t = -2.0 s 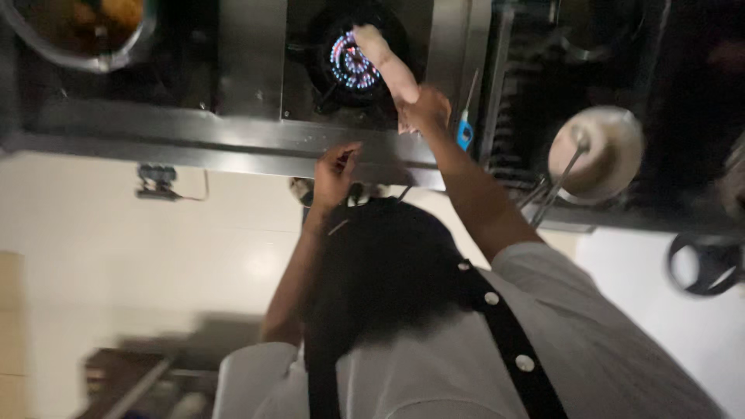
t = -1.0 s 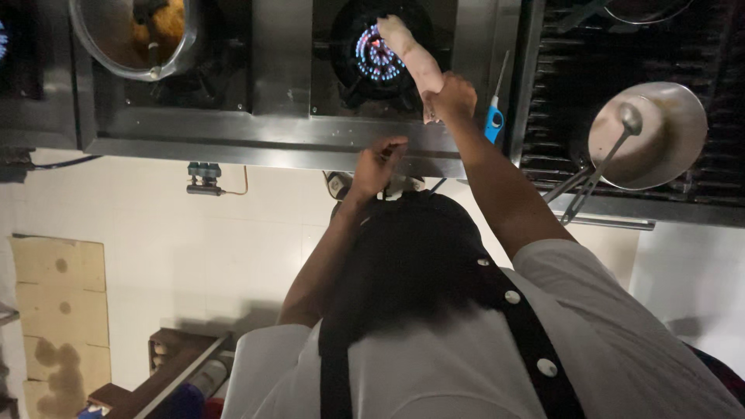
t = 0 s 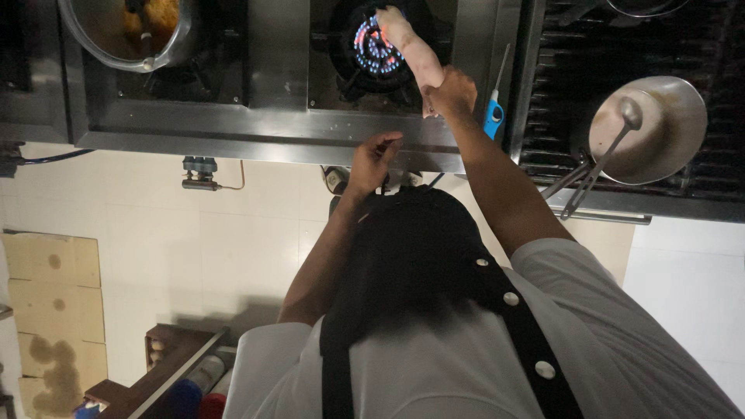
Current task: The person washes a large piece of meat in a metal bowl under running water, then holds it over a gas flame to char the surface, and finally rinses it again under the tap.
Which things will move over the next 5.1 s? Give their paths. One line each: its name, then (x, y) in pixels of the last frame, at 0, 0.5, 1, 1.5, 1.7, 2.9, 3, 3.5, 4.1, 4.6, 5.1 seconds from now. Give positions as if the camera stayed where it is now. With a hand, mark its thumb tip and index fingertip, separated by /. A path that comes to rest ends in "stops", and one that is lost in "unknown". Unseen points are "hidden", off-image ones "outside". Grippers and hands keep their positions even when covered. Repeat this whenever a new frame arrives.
raw pig trotter: (416, 54) (415, 53) (416, 53) (414, 52) (419, 50) (395, 51) (396, 46) (392, 47) (406, 40) (405, 43) (405, 47)
left hand: (398, 145)/(401, 135) (401, 145)/(403, 135) (400, 144)/(403, 134) (404, 143)/(407, 134) (406, 148)/(409, 139) (390, 70)/(361, 60) (389, 71)/(362, 66) (394, 76)/(366, 55) (421, 66)/(419, 65) (438, 91)/(442, 84) (422, 104)/(424, 93)
right hand: (424, 91)/(443, 76) (424, 90)/(443, 77) (424, 88)/(443, 75) (420, 103)/(441, 70) (427, 95)/(446, 67) (382, 69)/(387, 56) (384, 65)/(389, 53) (363, 101)/(394, 66) (447, 58)/(436, 67) (415, 93)/(434, 87) (414, 105)/(430, 78)

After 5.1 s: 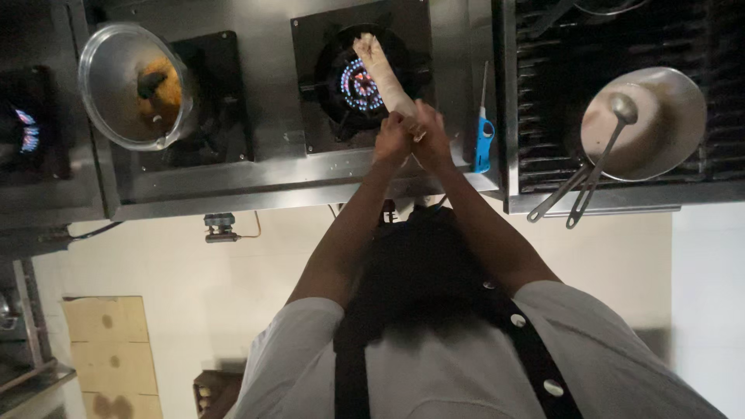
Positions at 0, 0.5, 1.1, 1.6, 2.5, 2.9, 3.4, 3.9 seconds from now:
right hand: (406, 135)/(416, 109) (403, 138)/(404, 117) (404, 138)/(406, 116) (401, 138)/(403, 118) (404, 138)/(404, 117) (404, 136)/(403, 119) (403, 137)/(399, 114) (419, 177)/(420, 156)

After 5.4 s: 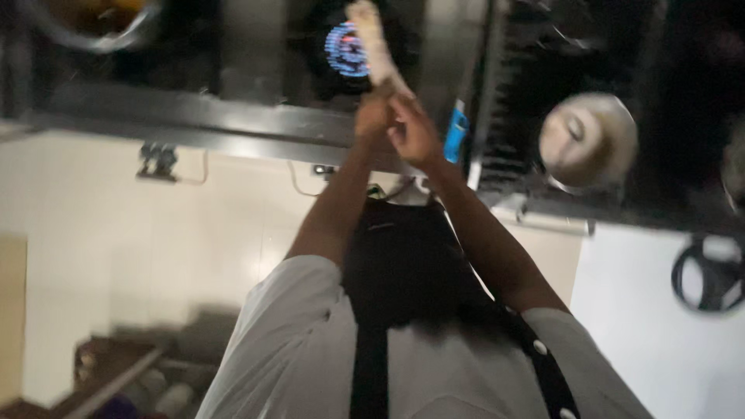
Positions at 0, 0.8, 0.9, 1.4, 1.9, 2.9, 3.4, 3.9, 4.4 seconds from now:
right hand: (391, 129)/(395, 100) (396, 121)/(397, 83) (396, 122)/(399, 85) stops

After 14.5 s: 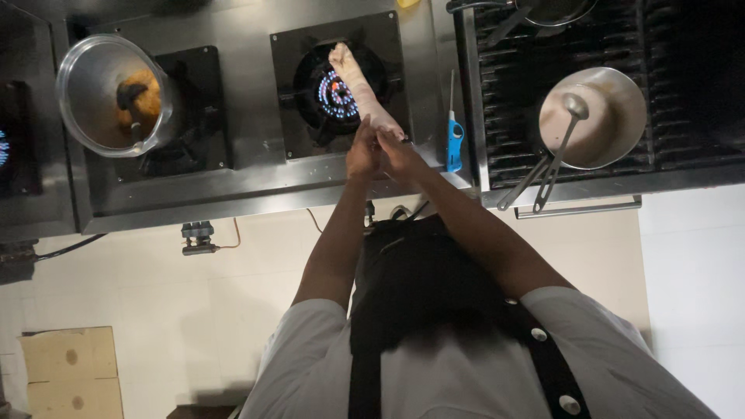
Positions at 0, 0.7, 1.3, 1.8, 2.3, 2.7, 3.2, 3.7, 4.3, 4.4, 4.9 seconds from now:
raw pig trotter: (362, 93) (362, 93) (367, 93) (369, 98) (369, 97) (358, 95) (358, 98) (361, 99) (361, 100) (357, 102) (360, 126)
left hand: (379, 141)/(375, 125) (378, 143)/(380, 128) (376, 131)/(373, 125) (372, 123)/(391, 131) (366, 120)/(383, 117) (365, 115)/(375, 123) (381, 130)/(367, 126) (384, 134)/(366, 125) (375, 125)/(356, 125) (365, 126)/(350, 126) (343, 158)/(328, 154)
right hand: (378, 157)/(380, 130) (379, 160)/(378, 130) (369, 129)/(381, 108) (390, 121)/(399, 118) (395, 98)/(394, 102) (385, 107)/(378, 116) (371, 130)/(375, 118) (378, 135)/(385, 119) (375, 119)/(370, 124) (385, 119)/(380, 126) (364, 122)/(363, 135)

